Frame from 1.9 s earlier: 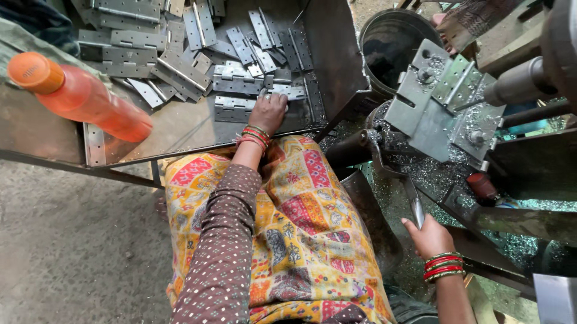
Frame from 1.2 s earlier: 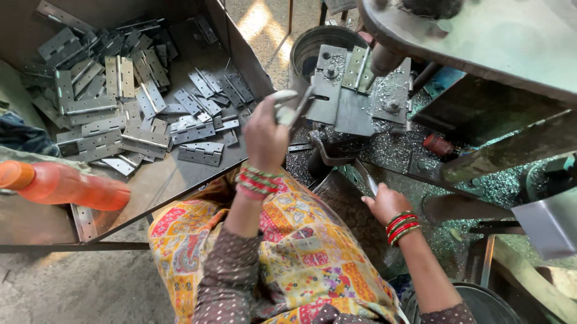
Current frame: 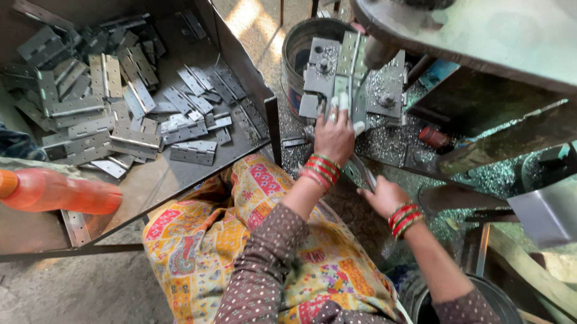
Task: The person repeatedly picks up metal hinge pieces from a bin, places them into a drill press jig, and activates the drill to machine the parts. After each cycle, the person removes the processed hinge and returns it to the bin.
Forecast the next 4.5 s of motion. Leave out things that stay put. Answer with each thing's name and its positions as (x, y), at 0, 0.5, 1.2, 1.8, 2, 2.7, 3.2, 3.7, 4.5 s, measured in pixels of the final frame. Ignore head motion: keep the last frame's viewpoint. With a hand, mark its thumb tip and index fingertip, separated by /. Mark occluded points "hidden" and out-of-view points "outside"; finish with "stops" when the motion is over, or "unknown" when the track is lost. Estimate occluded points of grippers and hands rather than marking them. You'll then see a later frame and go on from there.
steel butt hinge: (349, 95) (347, 87) (350, 70) (351, 58) (350, 61) (375, 99) (342, 94) (351, 100) (347, 101)
left hand: (350, 125)/(344, 116) (344, 114)/(340, 105) (348, 98)/(347, 95) (345, 87)/(345, 85) (343, 91)/(343, 91) (362, 112)/(360, 103) (330, 104)/(325, 90) (357, 126)/(346, 110) (344, 126)/(341, 115)
right hand: (360, 194)/(379, 192) (358, 196)/(375, 193) (356, 195)/(372, 197) (352, 197)/(365, 195) (354, 195)/(369, 196) (360, 188)/(377, 190) (360, 188)/(376, 190) (359, 189)/(376, 190) (356, 195)/(373, 194)

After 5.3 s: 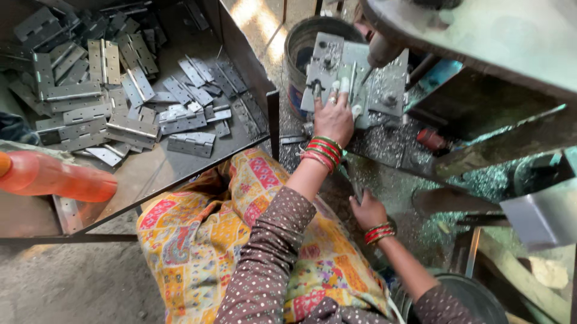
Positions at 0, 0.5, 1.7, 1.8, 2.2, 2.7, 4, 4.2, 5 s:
steel drill press lever: (352, 178) (353, 174) (355, 169) (354, 167) (363, 161) (371, 161) (357, 173) (356, 168) (350, 180)
steel butt hinge: (352, 85) (354, 75) (354, 59) stops
steel butt hinge: (183, 120) (183, 120) (183, 120) (183, 120) (163, 121) (177, 118) (348, 115) (350, 106) (347, 102)
left hand: (345, 110)/(342, 100) (346, 104)/(346, 102) (341, 107)/(342, 98) (313, 114)/(314, 99) (188, 126)/(180, 114) (190, 122)/(190, 120) (353, 140)/(341, 121) (353, 128)/(343, 115) (342, 120)/(340, 110)
right hand: (349, 197)/(362, 196) (350, 197)/(361, 197) (353, 194)/(367, 191) (354, 191)/(370, 189) (370, 192)/(384, 198) (377, 193)/(389, 199) (353, 192)/(372, 192) (355, 189)/(374, 190) (350, 199)/(362, 199)

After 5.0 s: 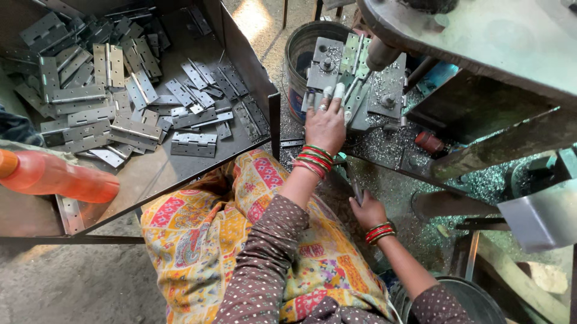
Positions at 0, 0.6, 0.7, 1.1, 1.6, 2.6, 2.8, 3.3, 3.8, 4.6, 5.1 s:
steel drill press lever: (352, 178) (352, 180) (357, 173) (355, 177) (357, 170) (356, 175) (357, 169) (357, 169) (359, 171) (363, 170) (365, 170)
steel butt hinge: (350, 99) (350, 98) (351, 95) (351, 78) (361, 72) (361, 71) (362, 72) (364, 68) (365, 55) (381, 105) (341, 96)
left hand: (344, 117)/(342, 107) (346, 122)/(343, 114) (347, 123)/(343, 116) (347, 110)/(345, 106) (354, 107)/(349, 104) (347, 107)/(346, 101) (350, 105)/(347, 99) (350, 102)/(350, 97) (348, 92)/(350, 91) (366, 116)/(361, 111) (344, 120)/(332, 100)
right hand: (352, 197)/(364, 197) (352, 198)/(366, 195) (355, 195)/(371, 195) (353, 194)/(367, 195) (355, 192)/(366, 190) (354, 194)/(366, 196) (355, 190)/(370, 190) (355, 192)/(369, 191) (357, 197)/(369, 197) (361, 189)/(376, 191) (360, 189)/(376, 191)

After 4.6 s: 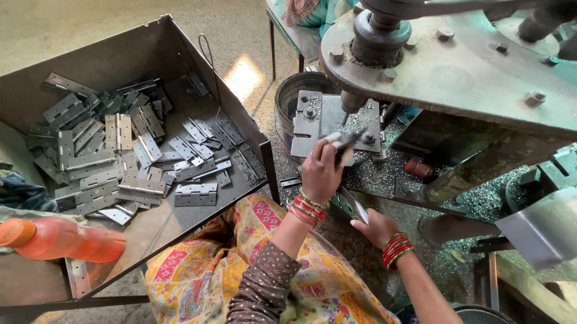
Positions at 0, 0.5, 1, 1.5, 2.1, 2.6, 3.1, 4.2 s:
steel butt hinge: (348, 146) (318, 139) (330, 137) (330, 140) (332, 142) (331, 130) (333, 119) (332, 107)
left hand: (341, 155)/(335, 151) (326, 158)/(313, 142) (330, 154)/(325, 144) (328, 157)/(322, 144) (332, 160)/(325, 150) (333, 148)/(328, 144) (333, 140)/(330, 137) (331, 135)/(329, 132)
right hand: (353, 222)/(368, 221) (351, 221)/(368, 221) (348, 224)/(365, 224) (350, 222)/(366, 221) (350, 232)/(363, 231) (351, 229)/(365, 225) (352, 228)/(366, 226) (347, 227)/(360, 227)

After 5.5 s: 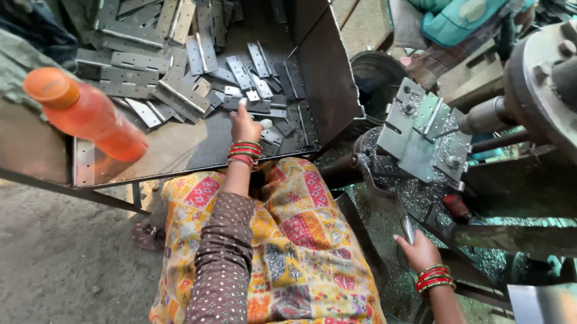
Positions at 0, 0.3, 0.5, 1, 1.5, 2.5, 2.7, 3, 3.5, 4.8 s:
steel drill press lever: (398, 207) (400, 206) (398, 204) (402, 208) (399, 210) (396, 211) (391, 213) (381, 217) (385, 210) (388, 212)
steel butt hinge: (433, 118) (433, 118) (433, 118) (433, 118) (433, 118) (433, 118) (433, 118) (433, 118) (446, 96) hidden
steel butt hinge: (269, 136) (269, 136) (269, 136) (269, 136) (285, 135) (450, 159) (454, 154) (449, 149) (445, 135) (443, 116)
left hand: (260, 120)/(241, 101) (258, 119)/(245, 106) (263, 114)/(241, 103) (256, 113)/(236, 104) (271, 125)/(266, 115) (409, 174)/(408, 167) (414, 169)/(413, 162) (412, 173)/(410, 165) (417, 158)/(413, 146) (417, 142)/(414, 139)
right hand: (395, 235)/(407, 239) (396, 233)/(407, 239) (395, 234)/(408, 241) (398, 236)/(410, 241) (394, 235)/(407, 242) (387, 232)/(403, 235) (384, 234)/(397, 239) (374, 236)/(385, 241) (378, 233)/(390, 240) (382, 234)/(394, 240)

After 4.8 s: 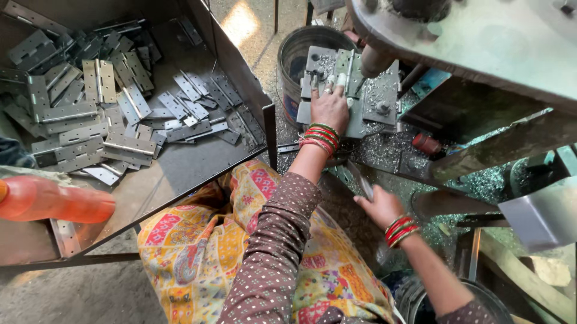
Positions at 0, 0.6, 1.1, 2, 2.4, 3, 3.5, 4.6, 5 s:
steel drill press lever: (358, 177) (356, 181) (359, 177) (360, 177) (360, 177) (356, 180) (356, 182) (358, 177) (359, 165)
steel butt hinge: (348, 72) (344, 109) (348, 110) (330, 102) (349, 108) (346, 105) (346, 95) (351, 68) (351, 68)
left hand: (342, 105)/(341, 102) (340, 148)/(335, 138) (337, 133)/(341, 115) (340, 114)/(335, 100) (346, 136)/(341, 123) (344, 127)/(340, 121) (343, 123)/(341, 118) (309, 127)/(304, 114) (196, 137)/(179, 122)

